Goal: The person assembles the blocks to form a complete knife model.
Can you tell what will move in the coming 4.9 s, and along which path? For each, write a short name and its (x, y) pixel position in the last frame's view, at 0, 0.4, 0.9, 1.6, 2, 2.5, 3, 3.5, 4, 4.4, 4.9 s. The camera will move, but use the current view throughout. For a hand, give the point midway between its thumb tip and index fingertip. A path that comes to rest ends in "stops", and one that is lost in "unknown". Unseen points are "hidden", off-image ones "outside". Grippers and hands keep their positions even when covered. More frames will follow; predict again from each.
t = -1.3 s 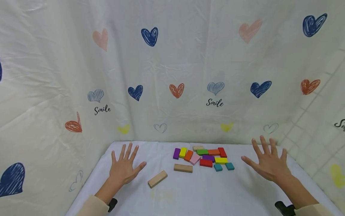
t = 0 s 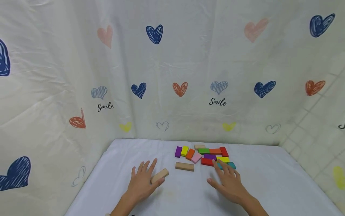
long plain wooden block: (160, 176) (160, 176) (160, 176) (160, 176) (160, 177) (162, 176) (165, 175) (168, 173) stops
long plain wooden block: (185, 166) (185, 166) (185, 166) (185, 166) (185, 167) (189, 169) (194, 173) (193, 174) (191, 173) (188, 173) (188, 173)
left hand: (164, 170) (163, 176) (161, 180) (161, 181) (161, 180) (162, 179) (165, 176) (169, 174) stops
right hand: (214, 171) (203, 171) (199, 167) (196, 167) (195, 168) (199, 171) (204, 175) (203, 175) (201, 175) (198, 175) (197, 175)

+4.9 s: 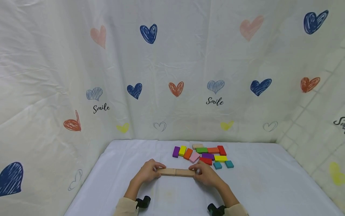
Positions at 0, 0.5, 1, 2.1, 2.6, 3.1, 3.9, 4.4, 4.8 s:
right hand: (195, 175) (197, 174) (196, 174) (196, 173) (208, 162) (214, 161) (212, 163) (212, 165) (211, 166)

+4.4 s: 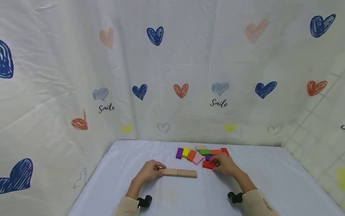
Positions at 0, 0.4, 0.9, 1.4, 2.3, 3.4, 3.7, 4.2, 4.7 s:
red block: (209, 165) (209, 166) (207, 174) (204, 175) stops
right hand: (215, 167) (214, 168) (212, 175) (210, 177) (208, 177) (223, 162) (230, 162) stops

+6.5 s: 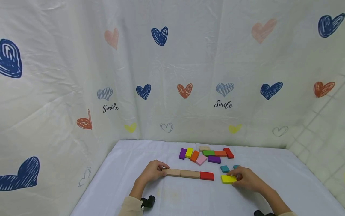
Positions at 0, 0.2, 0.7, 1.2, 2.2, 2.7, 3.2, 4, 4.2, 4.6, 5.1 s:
yellow block: (229, 179) (227, 179) (223, 177) stops
red block: (229, 153) (229, 153) (229, 153) (229, 153) (229, 153) (229, 153) (229, 153) (229, 153) (229, 153) (231, 153) (236, 154)
right hand: (234, 181) (233, 181) (229, 179) (227, 178) (226, 179) (227, 176) (233, 156) (234, 153) (234, 153) (238, 154) (243, 156)

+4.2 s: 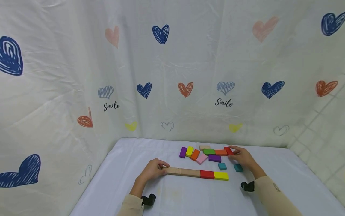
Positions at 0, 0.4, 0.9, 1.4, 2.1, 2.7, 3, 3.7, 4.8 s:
red block: (229, 152) (232, 152) (237, 153) (237, 161) (237, 177) stops
right hand: (235, 152) (238, 154) (244, 155) (243, 163) (244, 178) (243, 178) (242, 178) (241, 178) (240, 171)

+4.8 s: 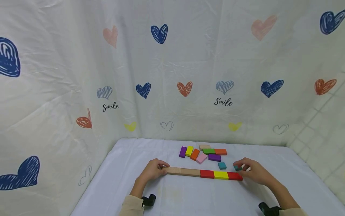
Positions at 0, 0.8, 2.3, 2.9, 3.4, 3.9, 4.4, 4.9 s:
purple block: (215, 158) (215, 158) (210, 164) (199, 177) (196, 179) stops
right hand: (240, 170) (222, 158) (213, 166) (202, 179) (199, 181) stops

